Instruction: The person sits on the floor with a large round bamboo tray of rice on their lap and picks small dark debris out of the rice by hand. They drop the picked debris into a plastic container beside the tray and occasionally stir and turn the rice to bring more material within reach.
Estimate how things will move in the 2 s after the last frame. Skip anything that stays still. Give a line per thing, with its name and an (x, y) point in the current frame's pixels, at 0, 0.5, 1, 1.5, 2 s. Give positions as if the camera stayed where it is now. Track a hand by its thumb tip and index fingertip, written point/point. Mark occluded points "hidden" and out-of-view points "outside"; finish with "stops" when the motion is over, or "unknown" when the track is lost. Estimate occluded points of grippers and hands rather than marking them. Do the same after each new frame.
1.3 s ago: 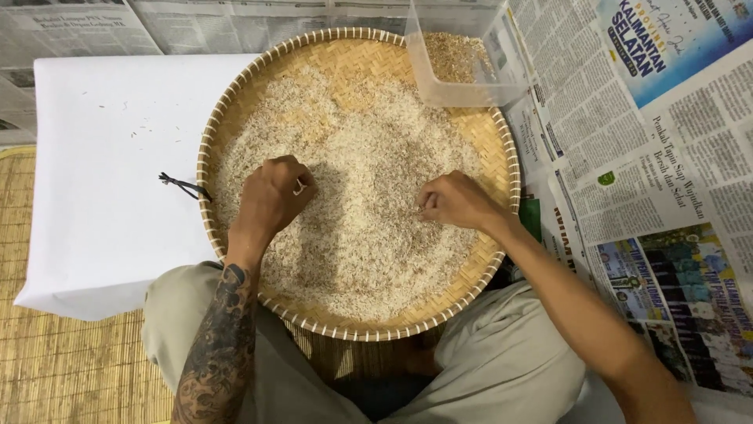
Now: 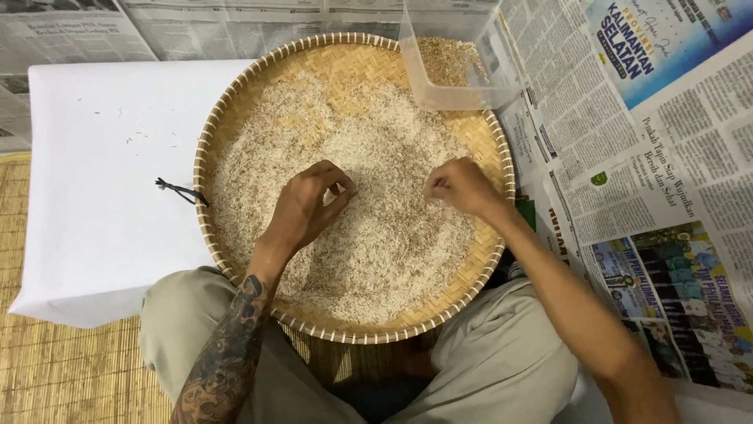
left hand: (350, 194)/(351, 191) (358, 193)/(360, 190) (385, 205)/(389, 200) (324, 171)/(316, 150) (156, 110)/(173, 102)
right hand: (435, 196)/(430, 198) (425, 177)/(416, 179) (389, 182)/(380, 203) (467, 25)/(444, 42) (288, 273)/(311, 259)

